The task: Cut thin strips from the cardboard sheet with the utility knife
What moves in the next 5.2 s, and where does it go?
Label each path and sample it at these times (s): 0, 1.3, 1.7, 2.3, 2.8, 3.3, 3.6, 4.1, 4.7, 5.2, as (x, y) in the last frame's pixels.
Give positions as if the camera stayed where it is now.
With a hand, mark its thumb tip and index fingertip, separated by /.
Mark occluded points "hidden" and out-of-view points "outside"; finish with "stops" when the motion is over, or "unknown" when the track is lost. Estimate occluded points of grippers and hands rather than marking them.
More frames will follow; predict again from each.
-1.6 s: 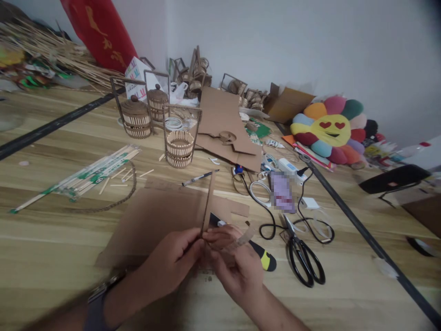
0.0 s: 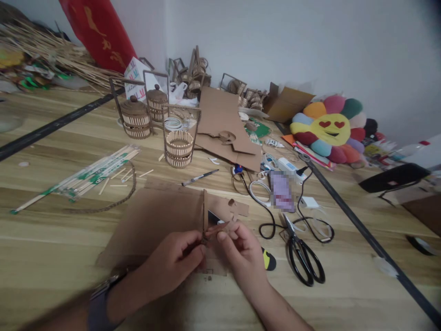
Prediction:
left hand: (207, 247)/(202, 263) (208, 243)/(203, 260) (208, 247)/(204, 266) (212, 242)/(207, 263) (214, 248)/(205, 276) (213, 242)/(208, 265) (209, 246)/(203, 271) (210, 245)/(207, 260) (213, 242)/(204, 263) (203, 239)/(202, 237)
right hand: (219, 233)/(214, 238) (206, 258)/(199, 256) (217, 242)/(210, 245) (216, 245)/(212, 245) (219, 233)/(217, 237) (212, 247)/(208, 244) (216, 238)/(211, 241) (219, 235)/(214, 236) (214, 240)/(210, 234) (210, 238)/(206, 233)

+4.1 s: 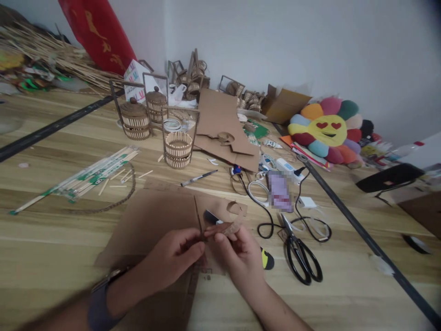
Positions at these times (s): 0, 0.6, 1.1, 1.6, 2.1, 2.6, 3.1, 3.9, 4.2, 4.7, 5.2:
thin brown cardboard strip: (204, 236) (207, 237) (206, 234) (213, 235) (217, 246) (214, 243) (210, 238) (203, 231) (204, 231) (207, 235) (207, 236)
left hand: (208, 245)/(205, 259) (211, 241)/(202, 262) (202, 238)/(200, 236) (204, 240)/(206, 240) (201, 245)/(202, 252) (205, 245)/(202, 254) (208, 236)/(197, 250) (205, 230)/(198, 238) (208, 232)/(202, 237) (210, 238)/(206, 249) (210, 239)/(206, 248)
right hand: (217, 234)/(212, 235) (212, 239)/(208, 233) (208, 237)/(205, 232) (214, 243)/(209, 237) (216, 244)/(208, 238) (216, 244)/(206, 239) (219, 241)/(207, 233) (211, 234)/(208, 236) (212, 234)/(208, 239) (213, 236)/(212, 248) (215, 239)/(212, 247)

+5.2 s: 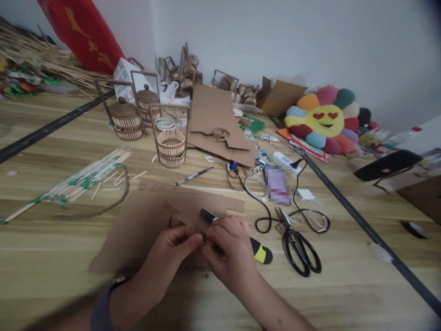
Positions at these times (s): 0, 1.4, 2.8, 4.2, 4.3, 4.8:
left hand: (205, 237)/(202, 247) (203, 233)/(200, 236) (209, 238)/(199, 247) (211, 236)/(204, 229) (210, 239)/(204, 218) (205, 236)/(200, 250)
right hand: (211, 237)/(208, 246) (206, 233)/(200, 232) (208, 235)/(207, 243) (207, 228)/(210, 234) (211, 224)/(214, 229) (216, 225)/(217, 234)

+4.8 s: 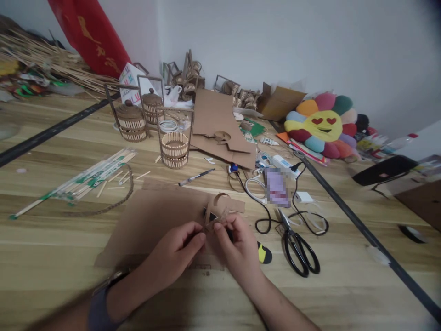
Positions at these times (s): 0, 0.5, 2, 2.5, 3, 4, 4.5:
thin brown cardboard strip: (209, 227) (206, 232) (206, 231) (208, 234) (200, 230) stops
left hand: (207, 234)/(202, 248) (208, 238)/(201, 256) (211, 239)/(203, 265) (211, 241)/(204, 269) (204, 236)/(199, 255) (200, 239)/(196, 257) (196, 242)/(196, 261)
right hand: (218, 224)/(219, 232) (213, 234)/(212, 242) (212, 232)/(207, 233) (218, 224)/(213, 228) (205, 244)/(199, 245) (205, 246)/(198, 249) (214, 230)/(209, 230)

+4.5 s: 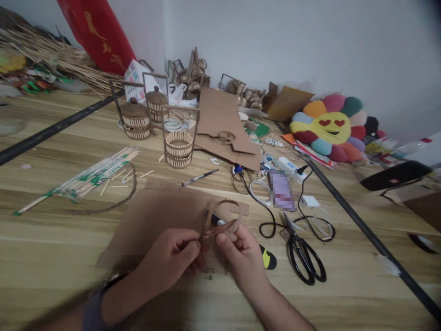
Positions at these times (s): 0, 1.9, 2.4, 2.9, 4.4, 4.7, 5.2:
thin brown cardboard strip: (204, 236) (205, 231) (212, 229) hidden (218, 224) (220, 226) (208, 216)
right hand: (218, 235)/(213, 234) (219, 229)/(213, 230) (231, 221)/(223, 222) (243, 216)/(238, 220) (224, 224)/(220, 218) (226, 221)/(228, 222) (225, 216)/(225, 214)

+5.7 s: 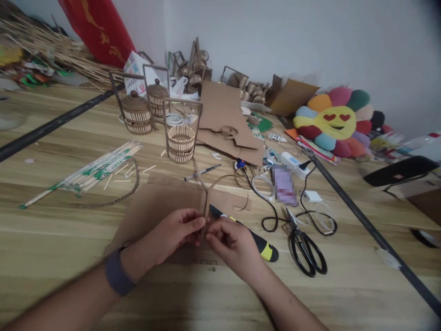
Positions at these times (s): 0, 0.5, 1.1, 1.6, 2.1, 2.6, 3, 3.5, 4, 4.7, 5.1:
left hand: (213, 221)/(202, 230) (214, 219)/(203, 224) (214, 219)/(204, 225) (212, 220)/(204, 226) (212, 221)/(204, 226) (212, 220)/(205, 226) (210, 220)/(206, 224) stops

